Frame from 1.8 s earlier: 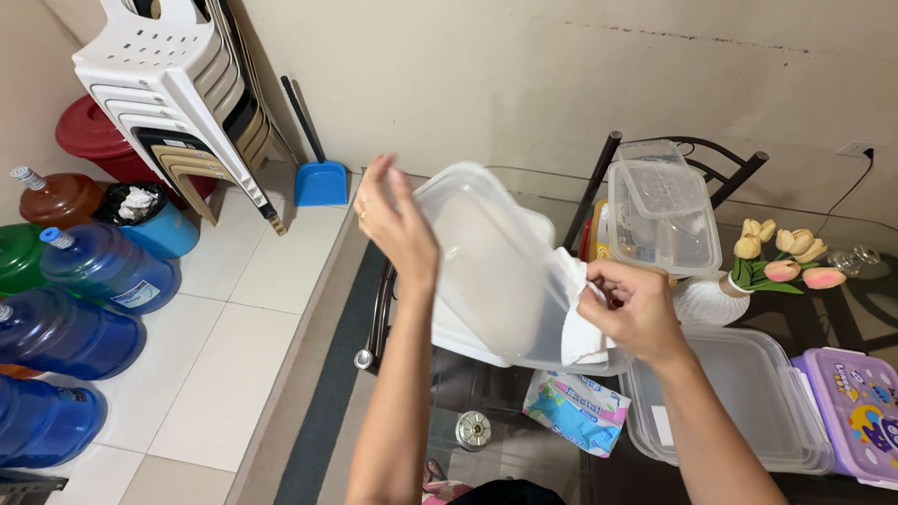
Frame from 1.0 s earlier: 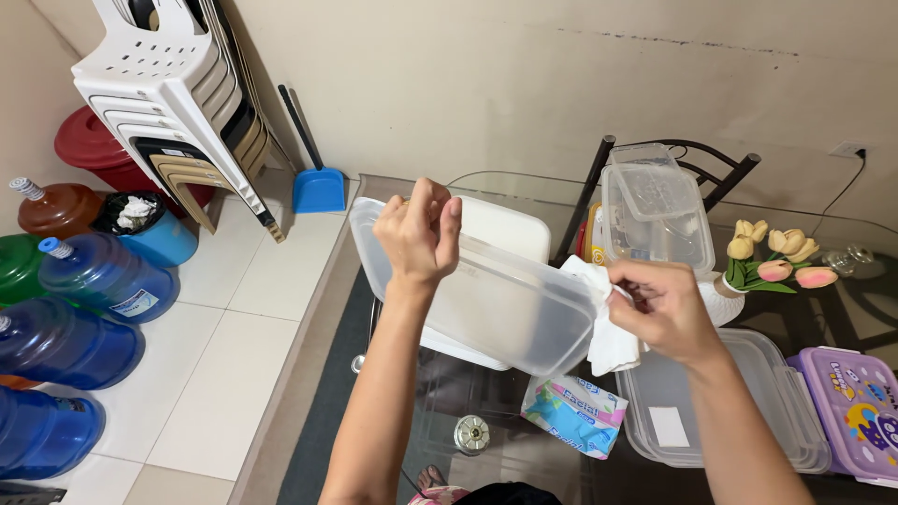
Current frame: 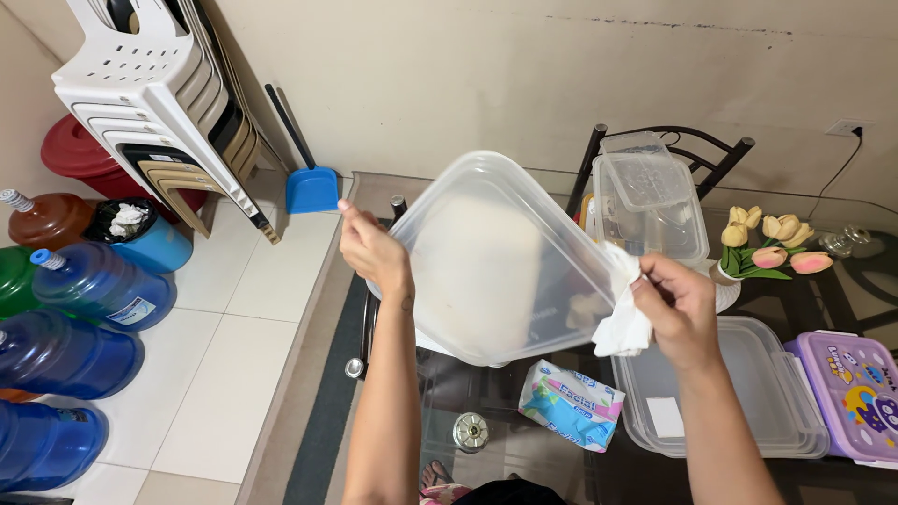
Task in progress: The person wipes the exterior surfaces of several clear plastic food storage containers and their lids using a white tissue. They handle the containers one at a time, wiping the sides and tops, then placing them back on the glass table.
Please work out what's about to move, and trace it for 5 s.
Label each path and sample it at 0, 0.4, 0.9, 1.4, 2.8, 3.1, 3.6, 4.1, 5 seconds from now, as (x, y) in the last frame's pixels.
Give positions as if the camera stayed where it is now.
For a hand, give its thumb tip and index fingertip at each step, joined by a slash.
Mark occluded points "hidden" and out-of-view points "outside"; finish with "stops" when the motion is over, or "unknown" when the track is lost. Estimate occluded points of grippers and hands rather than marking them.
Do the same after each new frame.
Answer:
clear plastic lid: (491, 260) (539, 311) (540, 298) (503, 265) (494, 281) (486, 286) (520, 298) (484, 287) (538, 301)
white wiping tissue: (622, 306) (656, 243) (610, 232) (539, 268) (554, 301) (544, 273) (518, 279) (545, 293) (472, 261)
left hand: (340, 202)/(382, 229) (469, 278)/(465, 284) (471, 274)/(473, 253) (445, 257)/(450, 238) (404, 269)/(438, 242) (411, 288)/(440, 258) (434, 295)/(463, 264) (414, 302)/(437, 259) (467, 295)/(492, 268)
right hand: (633, 282)/(620, 278) (670, 222)/(660, 222) (630, 230)/(635, 213) (560, 296)/(546, 263) (552, 294)/(560, 304) (549, 271)/(551, 264) (519, 299)/(524, 248) (551, 285)/(542, 260) (501, 284)/(473, 263)

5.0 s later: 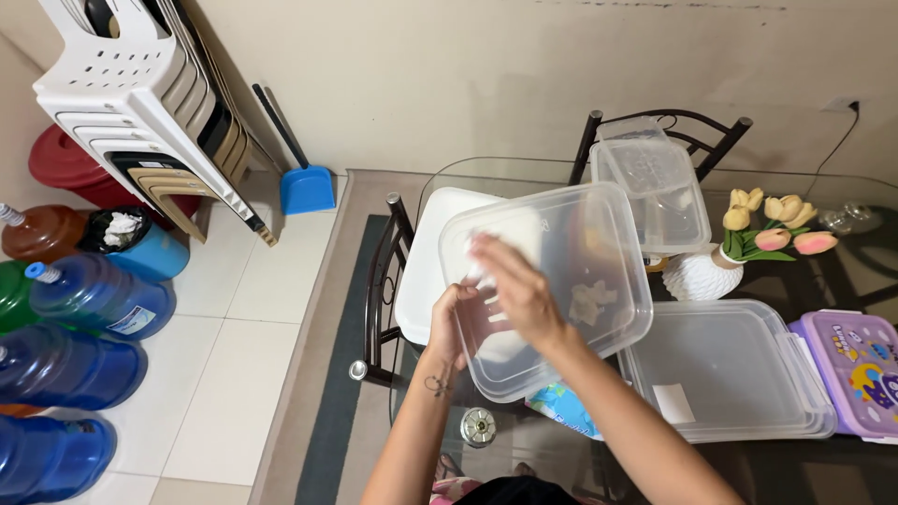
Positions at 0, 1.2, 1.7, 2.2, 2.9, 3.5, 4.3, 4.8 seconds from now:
clear plastic lid: (544, 289) (557, 250) (499, 228) (498, 242) (572, 294) (615, 316) (746, 372) (739, 358)
white wiping tissue: (477, 250) (460, 256) (569, 282) (536, 333) (477, 255) (575, 283) (740, 453) (774, 453)
left hand: (472, 284)/(497, 257) (431, 247)/(489, 232) (380, 225)/(444, 212) (380, 245)/(437, 230) (436, 256)/(499, 256) (488, 254)/(546, 270) (656, 338)/(623, 339) (625, 366)/(603, 338)
right hand: (507, 272)/(478, 251) (462, 284)/(454, 278) (583, 283)/(569, 279) (538, 319)/(533, 316) (479, 289)/(476, 248) (568, 317)/(564, 271) (796, 430)/(787, 426) (773, 406)/(819, 432)

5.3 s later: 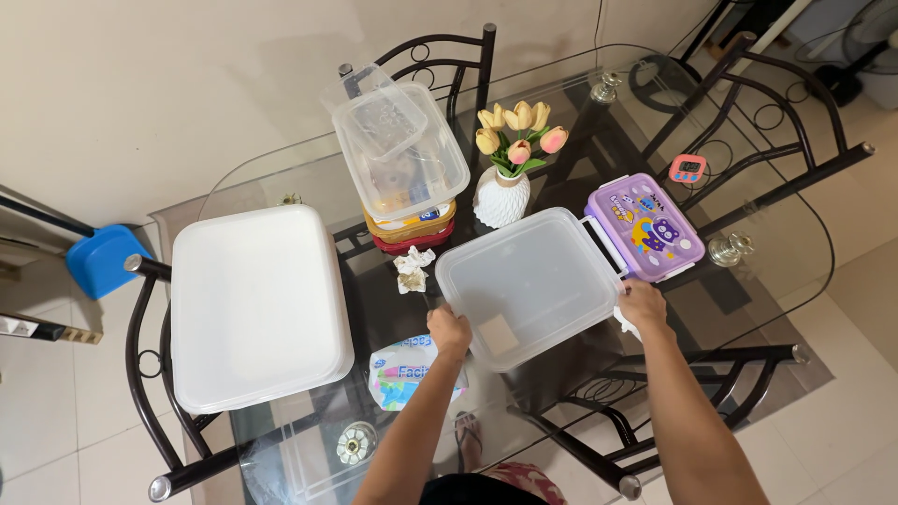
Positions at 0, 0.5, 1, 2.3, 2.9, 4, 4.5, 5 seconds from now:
clear plastic lid: (529, 288) (527, 285) (518, 302) (445, 388) stops
clear plastic lid: (260, 306) (260, 306) (260, 306) (283, 279) (247, 306) (372, 307) (354, 330) (276, 311)
white wiping tissue: (626, 321) (623, 324) hidden (378, 352) (372, 359) (265, 326) (325, 265) (336, 289)
left hand: (459, 319)/(455, 317) (457, 313)/(451, 306) (461, 314)/(448, 308) (189, 361)/(172, 355) outside/(120, 340) (215, 370)/(255, 331) (171, 401)/(244, 345) (75, 422)/(164, 348)
right hand: (619, 293)/(618, 285) (613, 290)/(616, 278) (609, 280)/(629, 277) (341, 322)/(347, 298) (337, 355)/(334, 350) (241, 378)/(189, 347) (316, 269)/(315, 232) (340, 304)/(337, 259)

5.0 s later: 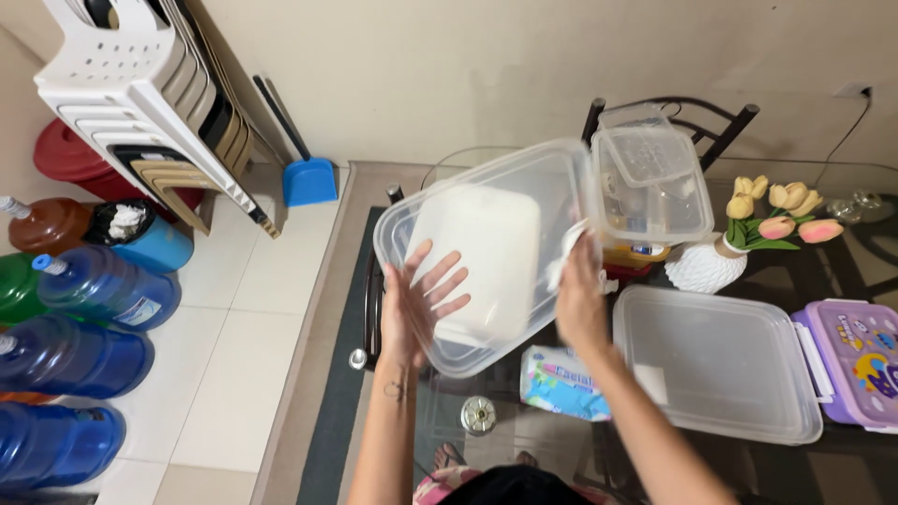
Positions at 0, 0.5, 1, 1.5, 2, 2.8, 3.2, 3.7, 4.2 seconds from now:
clear plastic lid: (487, 257) (552, 280) (478, 230) (499, 233) (553, 278) (508, 280) (550, 306) (548, 327) (536, 284)
white wiping tissue: (564, 255) (495, 223) (481, 343) (592, 267) (649, 193) (560, 239) (500, 227) (531, 252) (540, 222)
left hand: (387, 264)/(431, 244) (463, 258)/(493, 257) (397, 231)/(433, 220) (371, 220)/(415, 219) (449, 277)/(484, 247) (424, 283)/(443, 251) (470, 342)/(476, 258) (465, 350)/(489, 261) (476, 296)/(465, 235)
right hand: (562, 269)/(576, 231) (496, 249)/(494, 212) (497, 346)/(474, 333) (612, 272)/(602, 264) (668, 191)/(642, 193) (534, 284)/(531, 250) (515, 269)/(499, 234) (541, 251)/(527, 239) (543, 263)/(537, 229)

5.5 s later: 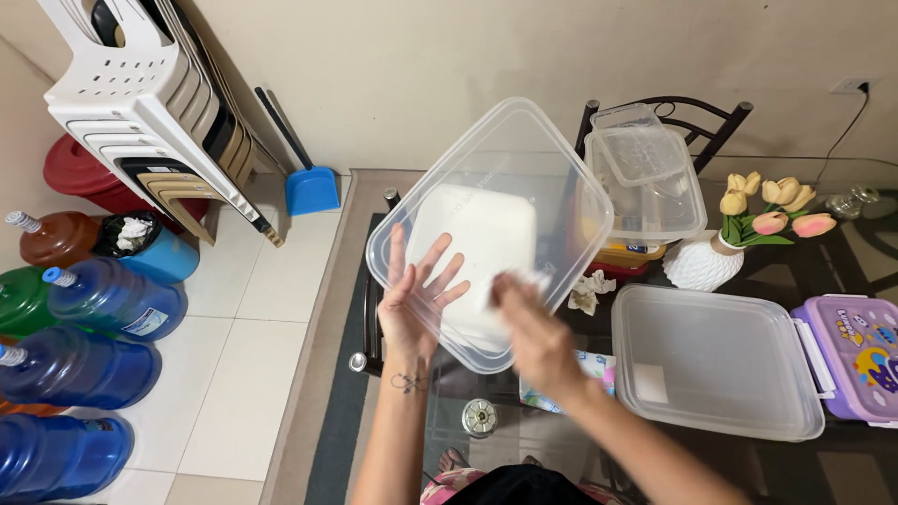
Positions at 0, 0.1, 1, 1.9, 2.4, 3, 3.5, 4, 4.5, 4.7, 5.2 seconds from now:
clear plastic lid: (490, 234) (504, 234) (509, 256) (491, 218) (514, 233) (480, 221) (492, 196) (495, 213) (497, 224) (497, 244) (496, 250)
white wiping tissue: (516, 288) (483, 311) (440, 320) (521, 340) (526, 325) (567, 263) (549, 290) (521, 313) (551, 300) (577, 285) (598, 290)
left hand: (413, 267)/(401, 227) (417, 268)/(403, 230) (397, 261)/(433, 235) (344, 255)/(382, 223) (376, 271)/(406, 243) (353, 284)/(390, 253) (460, 289)/(432, 250) (490, 308)/(456, 266) (483, 322)/(455, 273) (472, 345)/(450, 289) (448, 355)/(444, 288)
right hand: (521, 314)/(496, 292) (514, 324)/(474, 311) (478, 353)/(447, 324) (524, 345)/(513, 336) (527, 337)/(514, 332) (584, 265)/(575, 240) (537, 298)/(534, 280) (525, 322)/(527, 297) (549, 310)/(548, 286) (592, 284)/(591, 261) (611, 293)/(604, 277)

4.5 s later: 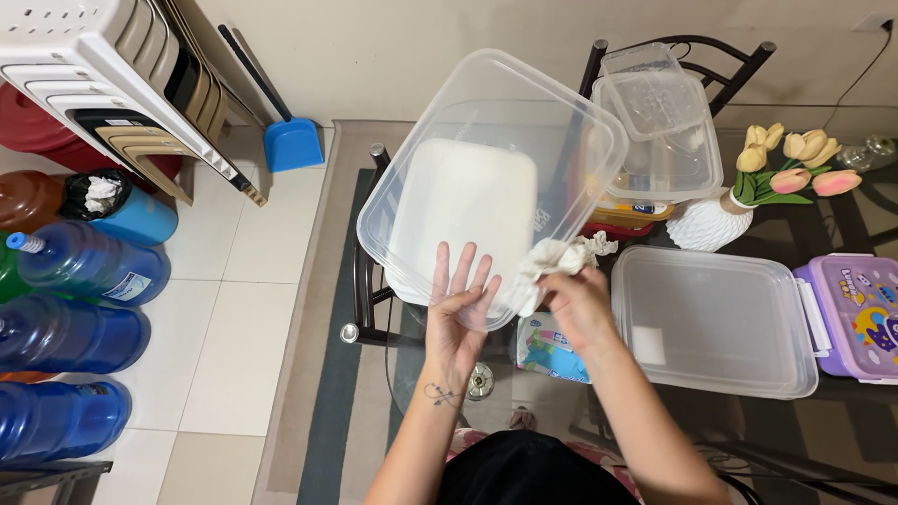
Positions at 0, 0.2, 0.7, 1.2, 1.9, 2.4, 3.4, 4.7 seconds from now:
clear plastic lid: (491, 189) (491, 211) (490, 217) (455, 174) (483, 212) (491, 200) (563, 246) (485, 244)
white wiping tissue: (549, 269) (576, 252) (597, 258) (547, 276) (604, 263) (595, 264) (549, 131) (459, 280)
left hand: (477, 295)/(446, 244) (466, 319)/(442, 260) (441, 329)/(435, 259) (436, 264)/(423, 205) (467, 308)/(480, 259) (462, 266)/(463, 231) (487, 331)/(528, 265) (399, 230)/(424, 218)
right hand: (546, 280)/(545, 254) (592, 252)/(591, 227) (610, 260)/(603, 243) (562, 272)/(558, 255) (629, 257)/(617, 240) (613, 265)/(611, 244) (565, 157)/(550, 128) (482, 307)/(458, 286)

